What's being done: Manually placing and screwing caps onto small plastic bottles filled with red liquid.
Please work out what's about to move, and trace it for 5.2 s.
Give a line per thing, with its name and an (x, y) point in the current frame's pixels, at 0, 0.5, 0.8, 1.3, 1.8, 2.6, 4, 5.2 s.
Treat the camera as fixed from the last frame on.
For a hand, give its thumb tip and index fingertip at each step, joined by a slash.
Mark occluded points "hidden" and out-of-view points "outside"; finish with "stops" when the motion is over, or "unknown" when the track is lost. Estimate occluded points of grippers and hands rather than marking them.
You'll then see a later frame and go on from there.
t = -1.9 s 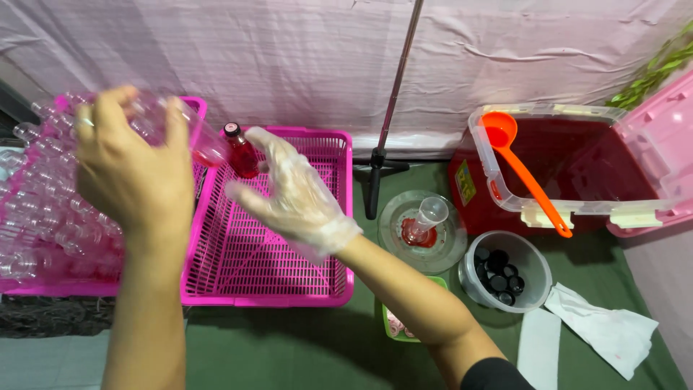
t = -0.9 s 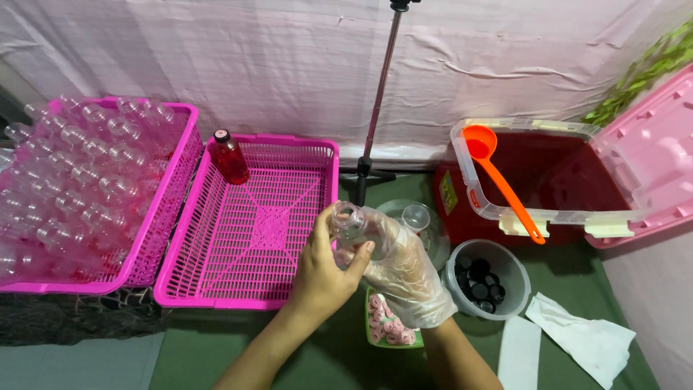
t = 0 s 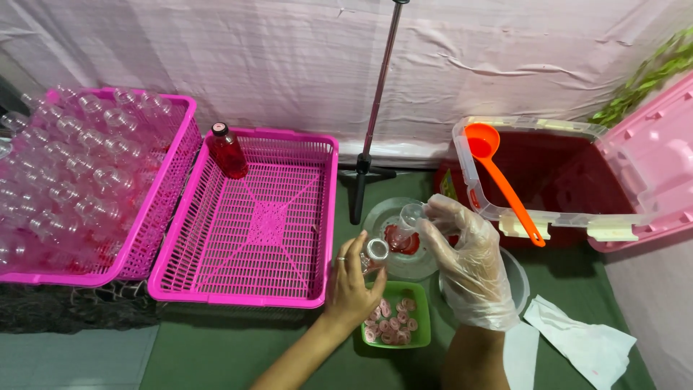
empty clear plastic bottle: (371, 257) (363, 248) (357, 243) stops
left hand: (383, 269)/(363, 234) (376, 257)/(354, 228) (373, 252)/(351, 224) (373, 255)/(354, 229) (373, 254)/(352, 230) (367, 256)/(346, 226) (368, 256)/(345, 225) (372, 255)/(352, 229)
right hand: (423, 223)/(426, 204) (413, 223)/(420, 202) (411, 222)/(420, 201) (416, 219)/(424, 197) (442, 213)/(449, 201) (511, 205)/(540, 195) (523, 204)/(534, 203) (512, 187)/(531, 181)

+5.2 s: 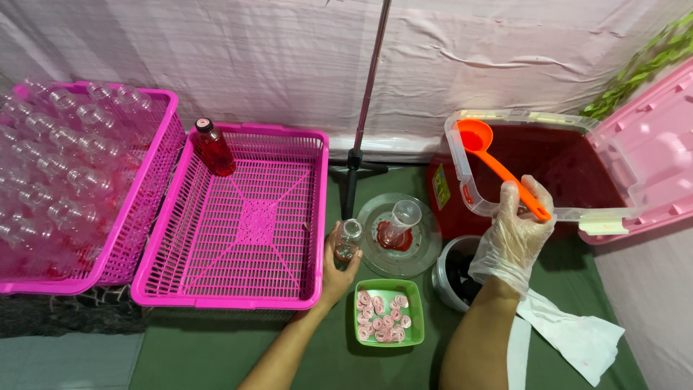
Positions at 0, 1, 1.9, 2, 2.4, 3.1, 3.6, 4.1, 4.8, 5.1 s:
right hand: (506, 182)/(525, 176) (503, 182)/(522, 176) (522, 186)/(532, 177) (524, 186)/(531, 178) (522, 187)/(531, 181) (515, 191)/(521, 178) (502, 186)/(512, 177) (503, 187)/(515, 185) (513, 186)/(518, 179) (499, 183)/(510, 176)

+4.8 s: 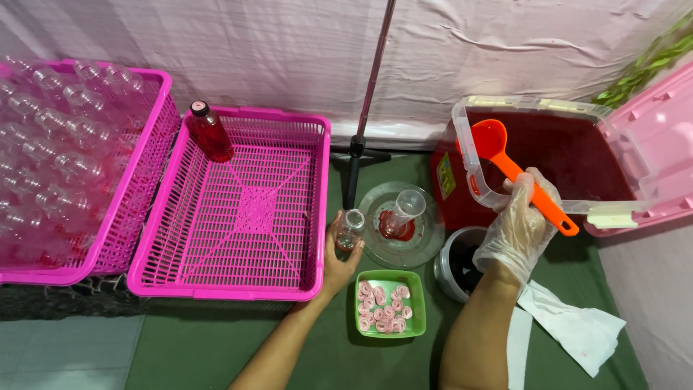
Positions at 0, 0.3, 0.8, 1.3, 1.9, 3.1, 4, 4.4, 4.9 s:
orange plastic ladle: (515, 174) (514, 175) (527, 172) (529, 162) (531, 159) (540, 159) (564, 167) (576, 171) (590, 174)
right hand: (525, 178)/(531, 170) (511, 175)/(522, 168) (517, 166)/(533, 170) (528, 149)/(501, 176) (519, 147)/(512, 166) (520, 150)/(517, 157) (560, 152)/(557, 153) (573, 153)/(571, 156) (593, 160)/(573, 157)

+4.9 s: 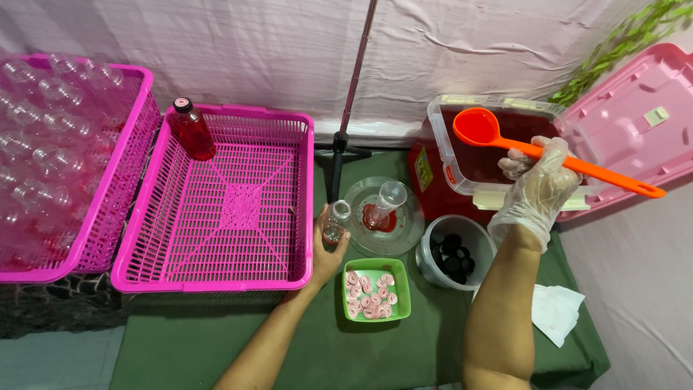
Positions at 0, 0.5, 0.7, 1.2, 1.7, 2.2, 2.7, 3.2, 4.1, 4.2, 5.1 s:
orange plastic ladle: (549, 156) (540, 172) (527, 180) (514, 185) (503, 187) (491, 187) (488, 189) (489, 188) (487, 189) (487, 189) (481, 191)
right hand: (550, 143)/(534, 141) (541, 157)/(522, 154) (529, 166)/(507, 164) (506, 173)/(483, 170) (493, 172)/(472, 171) (483, 173)/(462, 176) (473, 180)/(461, 172) (475, 178)/(461, 171) (474, 178)/(459, 166) (474, 178)/(459, 165) (467, 183)/(456, 167)

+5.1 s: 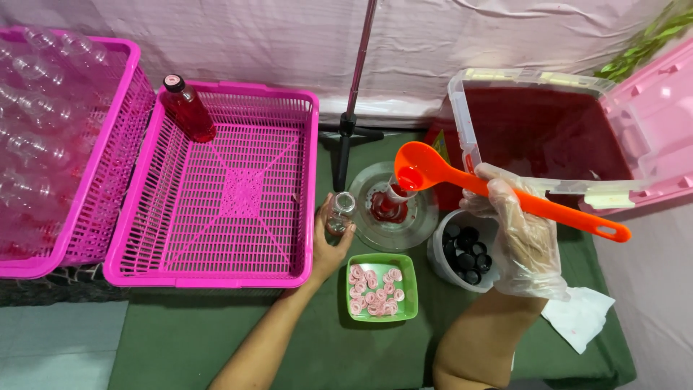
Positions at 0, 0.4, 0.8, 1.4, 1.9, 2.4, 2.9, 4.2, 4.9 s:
orange plastic ladle: (509, 196) (504, 200) (523, 193) (552, 169) (537, 169) (556, 174) (585, 190) (523, 198) (515, 198)
right hand: (492, 186)/(479, 164) (481, 189)/(473, 172) (510, 178)/(502, 161) (560, 164)/(555, 150) (530, 160)/(530, 152) (561, 165)/(554, 155) (592, 181)/(580, 165) (516, 185)/(489, 178) (506, 186)/(482, 177)

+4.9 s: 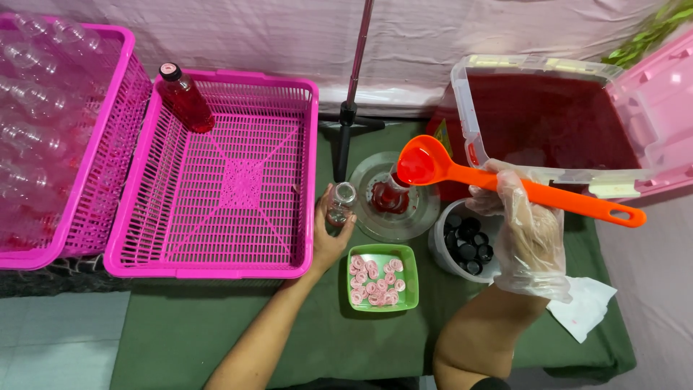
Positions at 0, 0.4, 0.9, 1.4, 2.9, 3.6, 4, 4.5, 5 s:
orange plastic ladle: (518, 187) (516, 187) (515, 187) (512, 187) (506, 189) (573, 172) (550, 166) (521, 139) (515, 140)
right hand: (508, 175)/(484, 167) (504, 174)/(482, 168) (503, 175)/(482, 165) (502, 176)/(482, 163) (497, 179)/(480, 165) (584, 168)/(576, 151) (543, 160)/(544, 169) (560, 165)/(553, 162) (531, 181)/(516, 191)

